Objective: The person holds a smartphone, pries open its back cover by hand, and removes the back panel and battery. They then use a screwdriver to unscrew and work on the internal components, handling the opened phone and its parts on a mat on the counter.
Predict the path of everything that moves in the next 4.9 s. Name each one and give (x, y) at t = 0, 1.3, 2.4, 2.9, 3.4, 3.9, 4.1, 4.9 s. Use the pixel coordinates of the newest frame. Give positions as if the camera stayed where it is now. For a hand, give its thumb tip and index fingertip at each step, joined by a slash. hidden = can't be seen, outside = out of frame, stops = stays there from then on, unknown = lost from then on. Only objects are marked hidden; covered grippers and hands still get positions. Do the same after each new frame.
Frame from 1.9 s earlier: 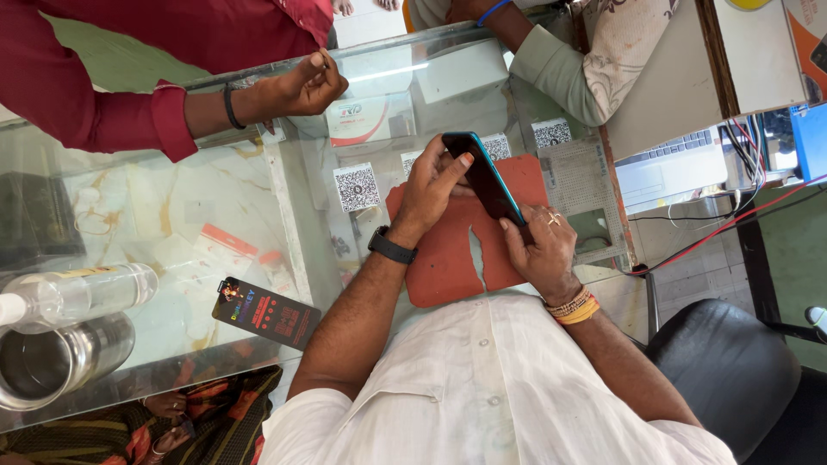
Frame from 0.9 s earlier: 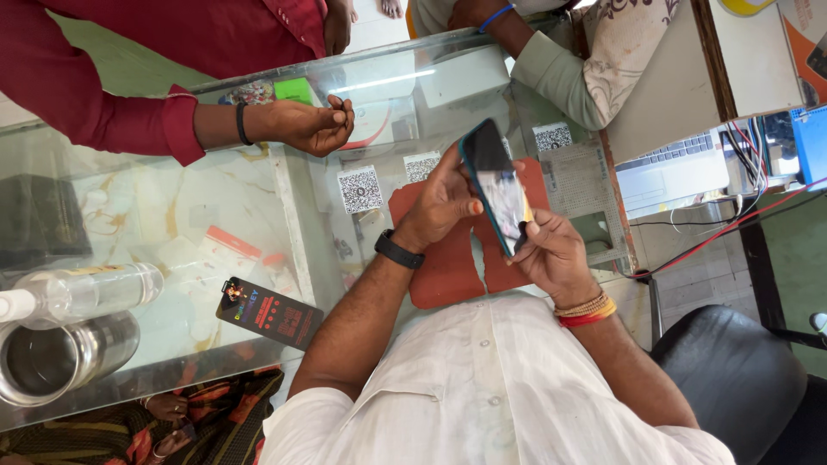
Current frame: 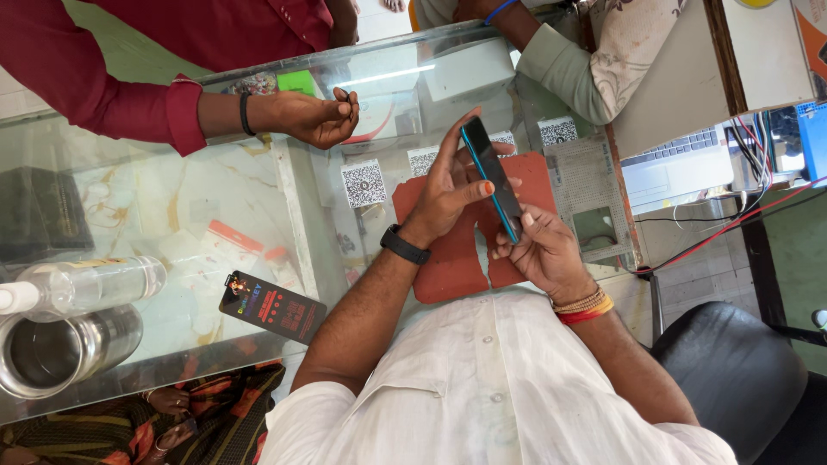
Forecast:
teal smartphone with black screen: (492, 180) (493, 181) (498, 174) (498, 167) (489, 166) (481, 164) (481, 164) (481, 177)
left hand: (490, 187)/(478, 113) (477, 167)/(484, 123) (459, 140)/(474, 122) (493, 173)/(494, 140) (492, 165)/(492, 135) (488, 158)/(486, 129) (490, 157)/(489, 133) (493, 166)/(488, 107)
right hand: (529, 212)/(502, 207) (519, 219)/(524, 200) (531, 215)/(532, 197) (529, 213)/(527, 196) (518, 215)/(523, 192) (513, 218)/(519, 196) (504, 224)/(515, 199) (493, 193)/(510, 154)

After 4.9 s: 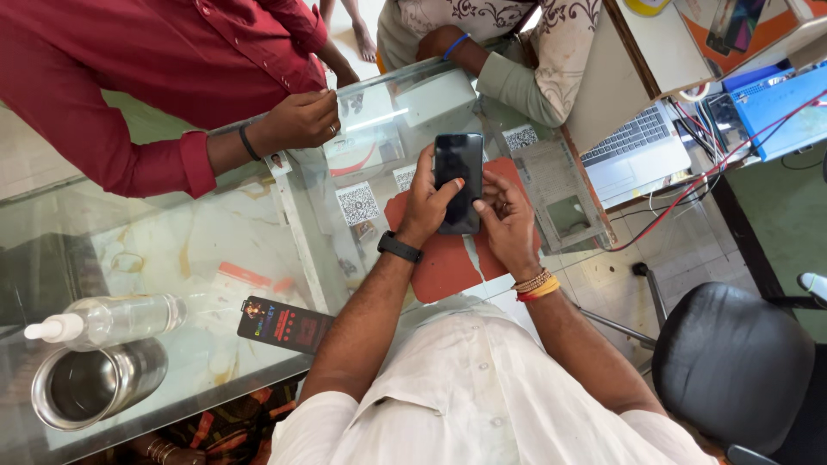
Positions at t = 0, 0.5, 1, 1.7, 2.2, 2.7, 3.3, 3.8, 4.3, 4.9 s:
teal smartphone with black screen: (457, 183) (461, 183) (461, 184) (461, 187) (461, 186) (461, 186) (461, 185) (450, 170) (442, 170) (483, 204)
left hand: (466, 172)/(455, 123) (466, 176)/(444, 107) (464, 180)/(444, 110) (465, 183)/(443, 111) (464, 182)/(443, 111) (464, 183)/(444, 112) (463, 182)/(443, 112) (452, 163)/(417, 114) (446, 163)/(420, 120) (477, 220)/(487, 178)
right hand: (470, 196)/(480, 161) (472, 196)/(483, 157) (473, 200)/(486, 162) (471, 202)/(486, 164) (472, 202)/(485, 165) (472, 202)/(485, 166) (472, 200)/(483, 168) (486, 204)/(480, 183) (480, 218)/(480, 197) (493, 213)/(497, 193)

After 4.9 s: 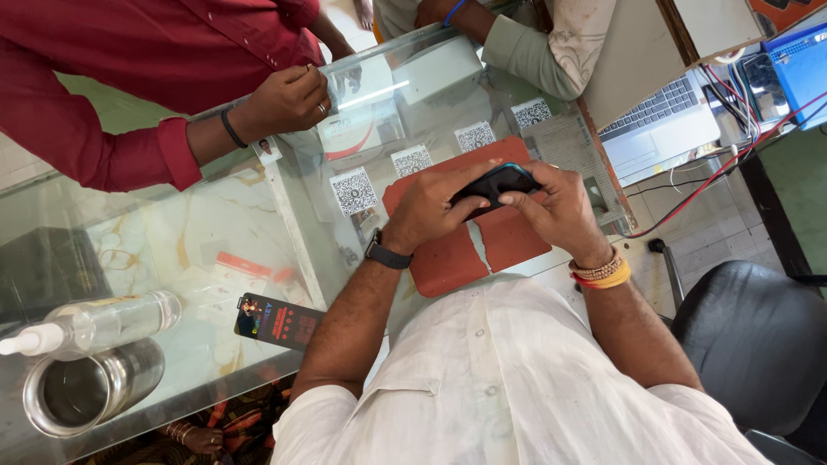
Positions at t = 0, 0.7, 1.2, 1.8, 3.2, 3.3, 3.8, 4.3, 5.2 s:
teal smartphone with black screen: (491, 189) (484, 170) (469, 177) (468, 180) (449, 182) (449, 183) (449, 183) (449, 185) (462, 189)
left hand: (485, 206)/(495, 160) (458, 162)/(454, 148) (444, 163)/(436, 148) (441, 175)/(433, 162) (441, 160)/(422, 150) (444, 160)/(423, 151) (446, 162)/(426, 154) (450, 166)/(432, 155) (462, 175)/(449, 165)
right hand: (502, 198)/(506, 176) (508, 185)/(520, 179) (482, 200)/(495, 190) (486, 196)/(496, 187) (494, 207)/(489, 201) (498, 209)/(493, 206) (496, 206)/(495, 203) (493, 206)/(496, 204) (479, 175)/(475, 162)

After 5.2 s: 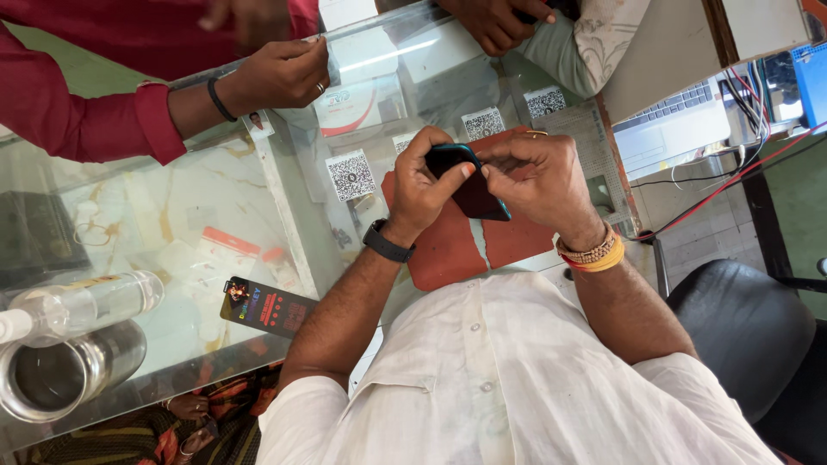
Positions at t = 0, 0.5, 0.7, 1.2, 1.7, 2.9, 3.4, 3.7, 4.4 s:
teal smartphone with black screen: (468, 182) (483, 176) (496, 170) (512, 158) (543, 187) (512, 191) (495, 191) (497, 199) (478, 194)
left hand: (469, 167)/(455, 155) (502, 176)/(480, 146) (514, 172)/(495, 135) (519, 171)/(516, 138) (533, 195)/(540, 169) (493, 200)/(515, 157) (471, 203)/(500, 163) (476, 195)/(508, 167) (453, 174)/(447, 161)
right hand: (487, 169)/(484, 155) (512, 170)/(507, 148) (525, 162)/(524, 144) (542, 163)/(534, 144) (564, 193)/(559, 180) (561, 201)/(560, 198) (541, 198)/(531, 177) (543, 208)/(538, 196) (540, 222)/(533, 215)

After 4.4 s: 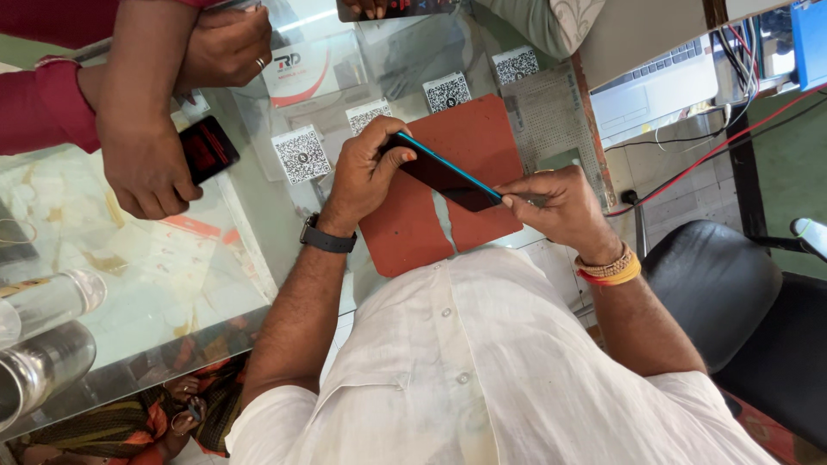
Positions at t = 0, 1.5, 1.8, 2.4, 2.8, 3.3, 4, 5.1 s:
teal smartphone with black screen: (443, 172) (458, 177) (459, 180) (461, 184) (468, 188) (476, 191) (442, 174) (409, 145)
left hand: (415, 151)/(408, 137) (434, 151)/(434, 144) (439, 154)/(438, 144) (450, 163)/(447, 150) (458, 168)/(456, 147) (492, 200)/(470, 160) (432, 150)/(407, 146) (403, 145)/(359, 94)
right hand: (509, 200)/(502, 193) (519, 206)/(506, 195) (509, 203)/(506, 194) (496, 190)/(497, 183) (485, 177)/(486, 167) (479, 166)/(491, 167) (481, 224)/(489, 186) (458, 185)/(462, 168)

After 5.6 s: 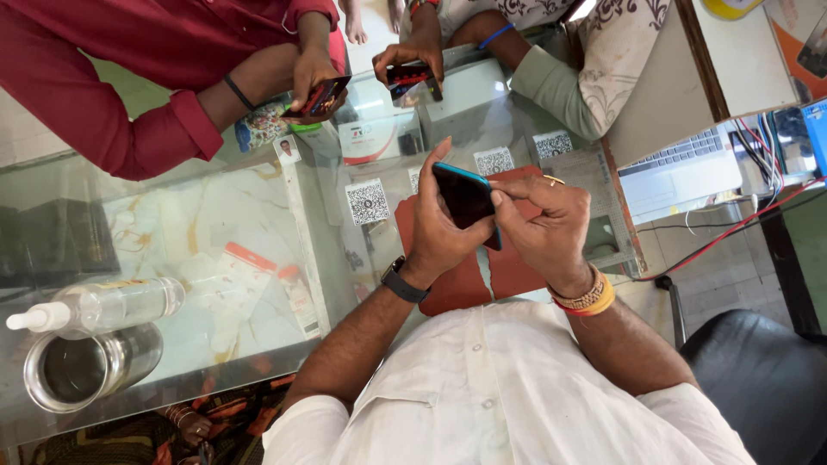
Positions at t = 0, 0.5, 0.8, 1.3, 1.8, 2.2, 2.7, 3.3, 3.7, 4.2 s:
teal smartphone with black screen: (467, 201) (487, 199) (491, 205) (506, 230) (490, 233) (482, 225) (473, 229) (472, 230) stops
left hand: (496, 215)/(447, 141) (510, 218)/(481, 142) (504, 225)/(485, 155) (514, 250)/(523, 188) (514, 257)/(522, 195) (503, 251)/(515, 184) (510, 247)/(515, 195) (501, 261)/(521, 200) (443, 228)/(430, 215) (462, 203)/(450, 200)
right hand: (496, 194)/(493, 182) (524, 197)/(519, 178) (532, 210)/(524, 189) (541, 245)/(529, 229) (525, 240)/(519, 241) (521, 240)/(513, 229) (523, 238)/(518, 234) (528, 231)/(519, 222) (532, 232)/(522, 221) (518, 264)/(508, 259)

